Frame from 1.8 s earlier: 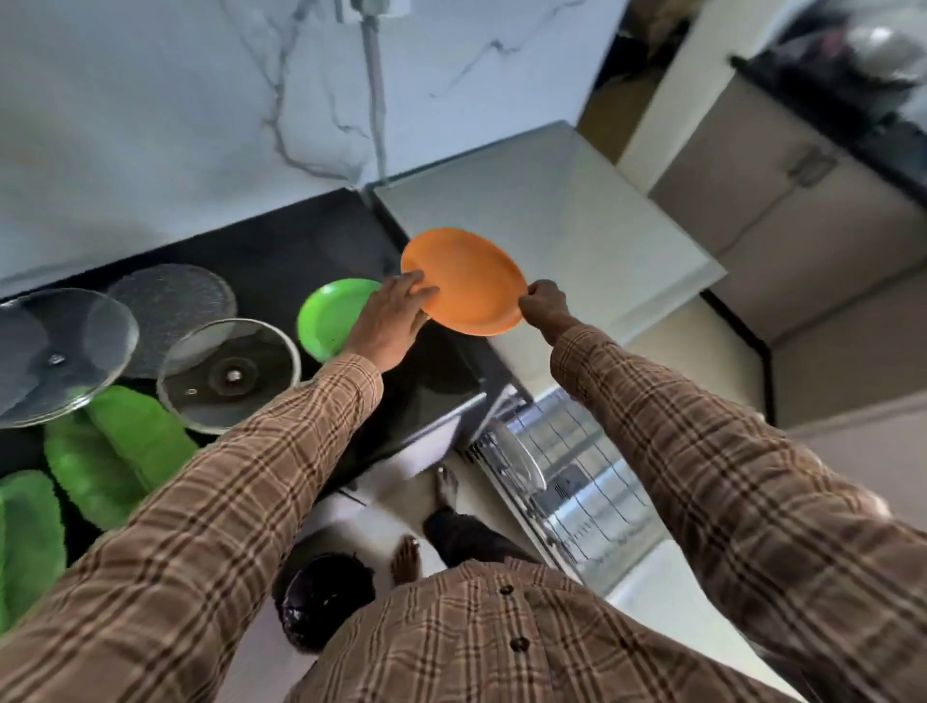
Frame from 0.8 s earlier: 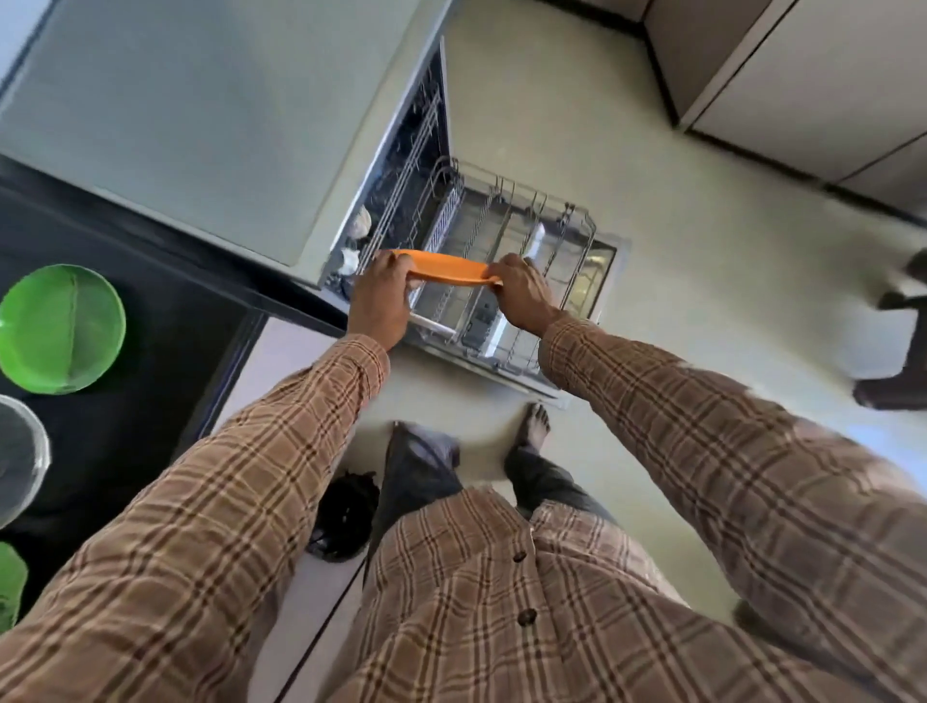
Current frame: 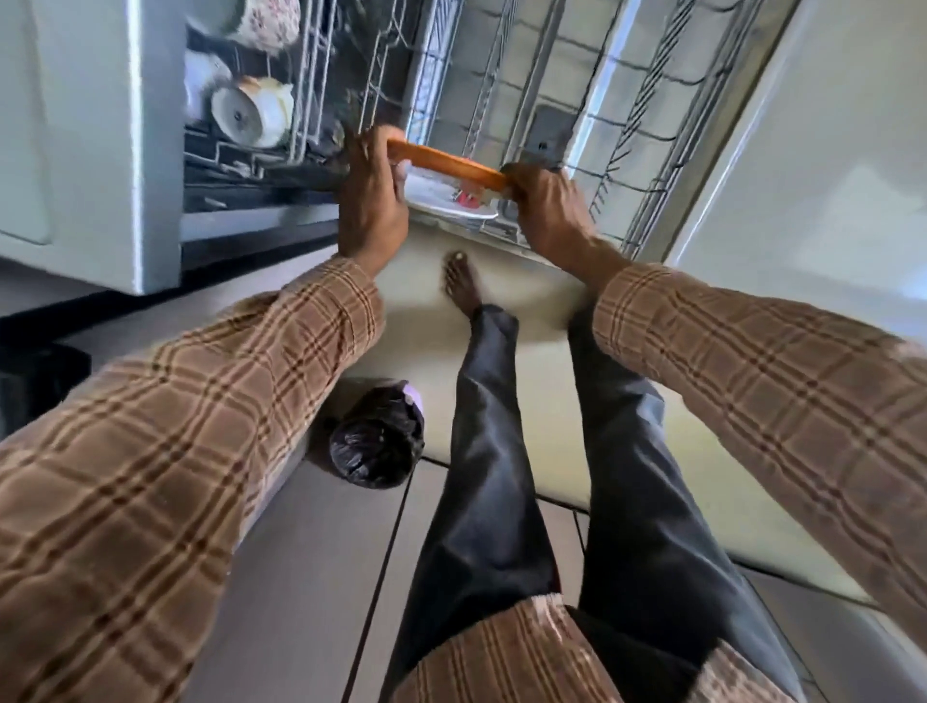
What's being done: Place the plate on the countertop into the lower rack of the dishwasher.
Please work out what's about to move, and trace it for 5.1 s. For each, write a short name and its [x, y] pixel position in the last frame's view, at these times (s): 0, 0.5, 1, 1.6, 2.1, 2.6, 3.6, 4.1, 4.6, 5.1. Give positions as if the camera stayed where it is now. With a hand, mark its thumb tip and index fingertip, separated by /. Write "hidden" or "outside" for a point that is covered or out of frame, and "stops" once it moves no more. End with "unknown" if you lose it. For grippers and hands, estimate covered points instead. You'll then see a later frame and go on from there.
orange plate: [450, 165] [429, 173] [421, 161] [419, 165] [417, 186] [412, 171] [427, 222] stops
left hand: [401, 163]/[394, 140] [369, 203]/[367, 150] [367, 193]/[359, 141] [360, 198]/[357, 127] [368, 208]/[364, 158] [365, 185]/[365, 147] [469, 268]/[403, 161] unknown
right hand: [518, 191]/[503, 196] [497, 195]/[486, 204] [491, 186]/[474, 194] [481, 190]/[472, 200] [484, 206]/[467, 203] [485, 192]/[462, 200] [474, 184]/[434, 126] unknown

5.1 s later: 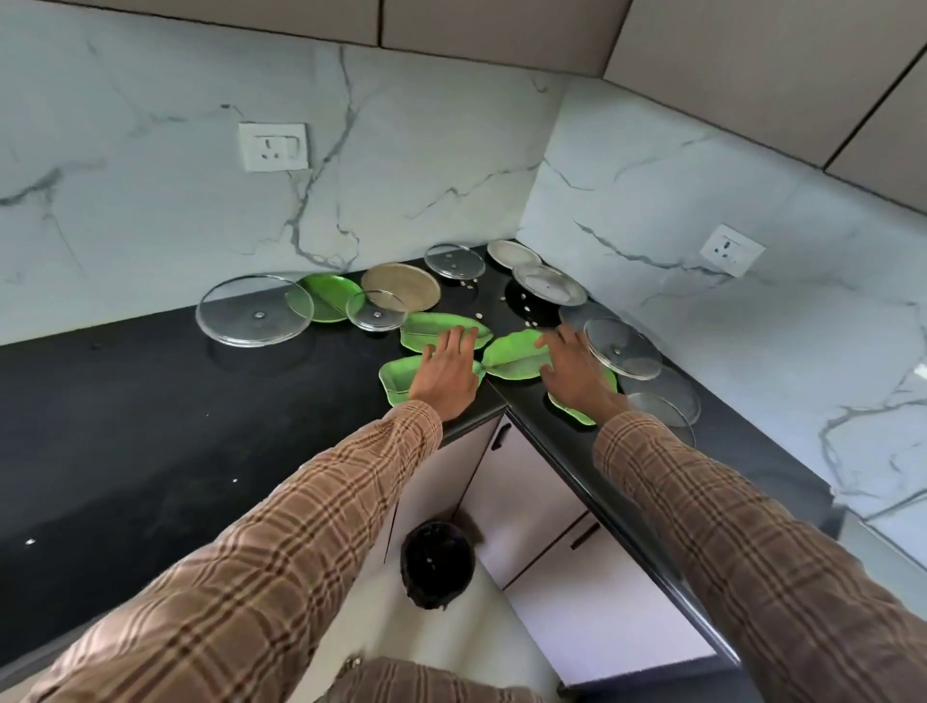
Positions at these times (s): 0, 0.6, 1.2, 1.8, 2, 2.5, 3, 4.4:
gray speckled plate: [666, 394] [666, 394] [668, 383] [723, 394] [761, 402] [784, 430] [831, 603] outside
left hand: [469, 377]/[471, 335] [547, 398]/[554, 371] [609, 370]/[619, 350] [636, 365]/[651, 344] [664, 370]/[687, 349] [729, 406]/[762, 406] [788, 555]/[806, 569] outside
right hand: [552, 371]/[541, 348] [638, 406]/[636, 400] [691, 412]/[699, 418] [770, 417]/[782, 414] [808, 426]/[829, 429] [829, 508]/[821, 494] outside/[852, 695] outside

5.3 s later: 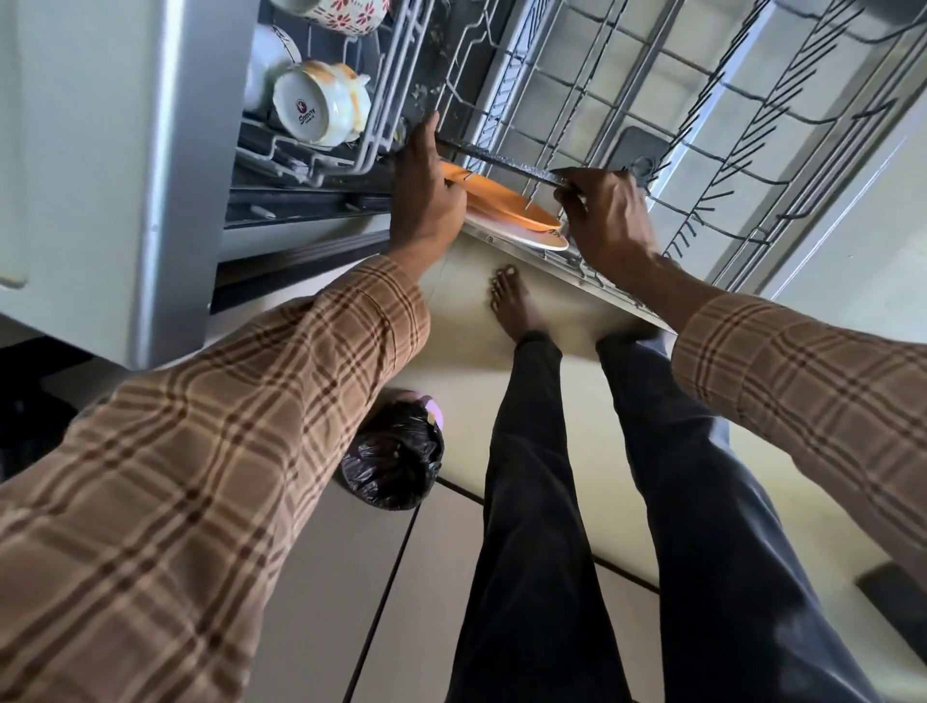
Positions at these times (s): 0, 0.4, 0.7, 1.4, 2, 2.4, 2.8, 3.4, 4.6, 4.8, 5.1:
gray speckled plate: [501, 162] [488, 162] [495, 163] [498, 170] [504, 164] [503, 166] [491, 166] [480, 168] [482, 163] [485, 166] [497, 171]
left hand: [442, 187]/[429, 125] [430, 173]/[424, 126] [435, 176]/[438, 131] [435, 186]/[434, 146] [447, 182]/[446, 144] [445, 193]/[447, 152] [455, 185]/[441, 145] [434, 173]/[423, 139] [433, 177]/[431, 133] [438, 179]/[438, 141] [456, 184]/[438, 138]
right hand: [566, 188]/[554, 183] [549, 193]/[531, 173] [557, 196]/[540, 178] [560, 197]/[538, 184] [556, 206]/[540, 197] [569, 211]/[552, 171] [551, 187]/[535, 191] [530, 192]/[511, 203] [525, 188]/[513, 183] [534, 197]/[528, 196] [574, 231]/[561, 194]

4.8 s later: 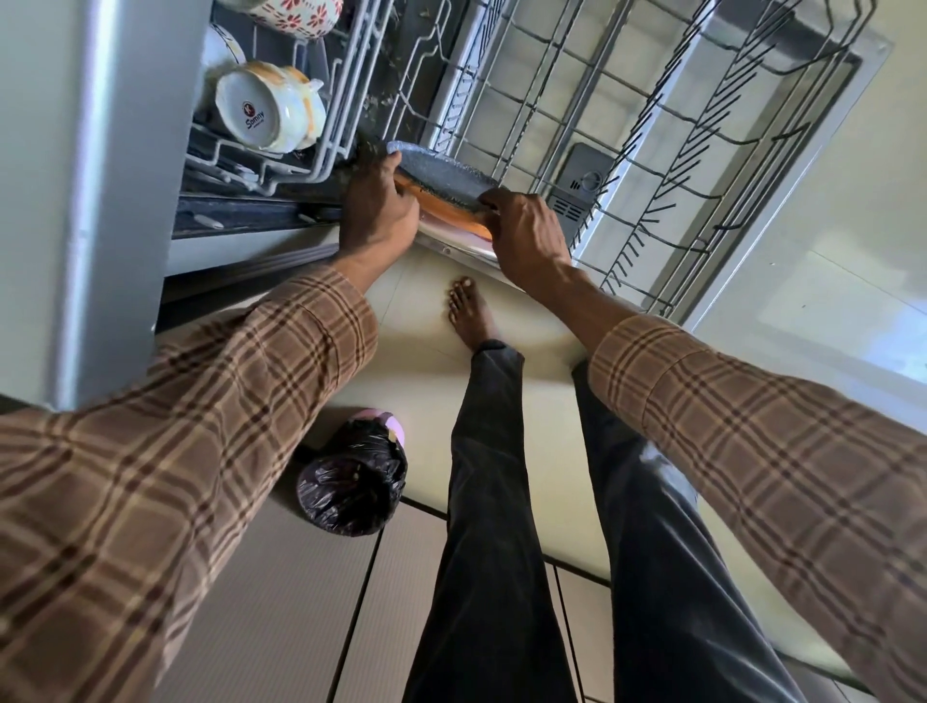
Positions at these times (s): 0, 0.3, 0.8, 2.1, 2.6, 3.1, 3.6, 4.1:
gray speckled plate: [445, 177] [456, 182] [480, 197] stops
left hand: [396, 189]/[395, 150] [415, 195]/[395, 148] [438, 218]/[409, 157] unknown
right hand: [495, 208]/[488, 207] [534, 242]/[520, 205] [557, 274]/[547, 222] unknown

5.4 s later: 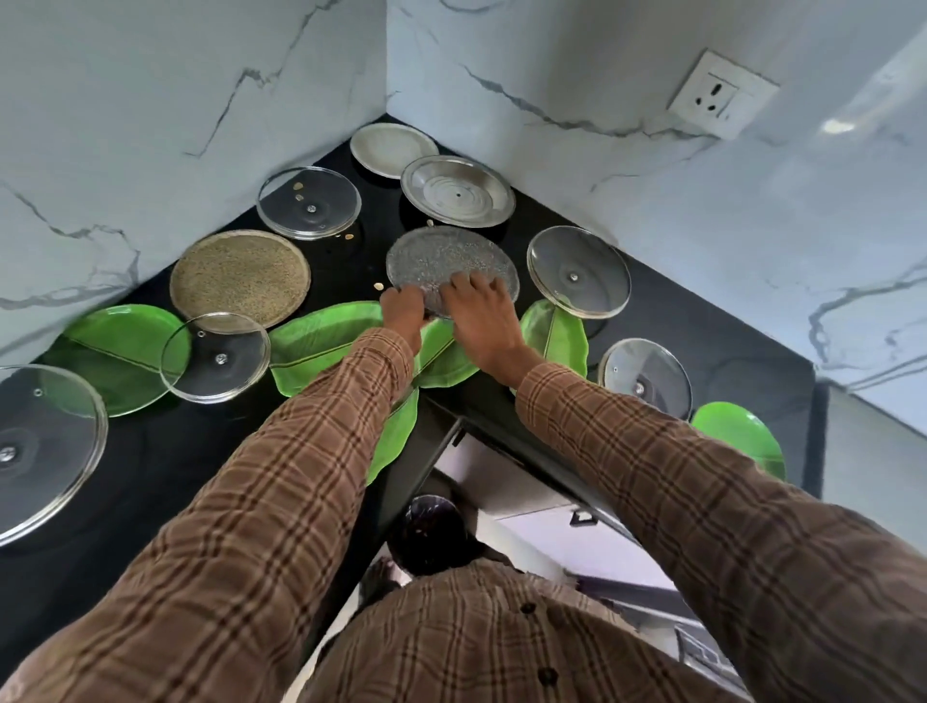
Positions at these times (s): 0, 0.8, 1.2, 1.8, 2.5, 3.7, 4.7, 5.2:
gray speckled plate: [450, 267] outside outside outside outside [705, 699] outside outside
left hand: [421, 294]/[420, 290] [917, 623]/[873, 579] outside outside outside [705, 690]/[717, 690] outside outside
right hand: [468, 319]/[452, 299] outside outside outside outside outside outside outside

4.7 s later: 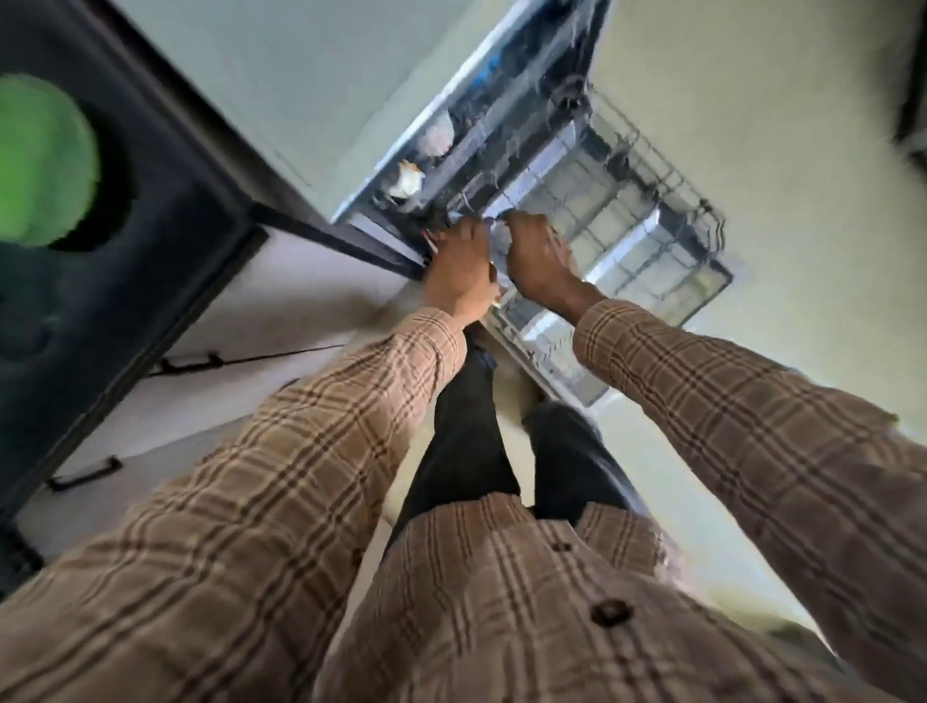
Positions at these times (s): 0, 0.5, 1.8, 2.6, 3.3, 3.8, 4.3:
gray speckled plate: [482, 291] [482, 370] hidden hidden hidden hidden hidden
left hand: [485, 271]/[485, 221] outside outside outside outside outside outside
right hand: [513, 245]/[500, 216] [82, 30]/outside outside outside outside outside outside

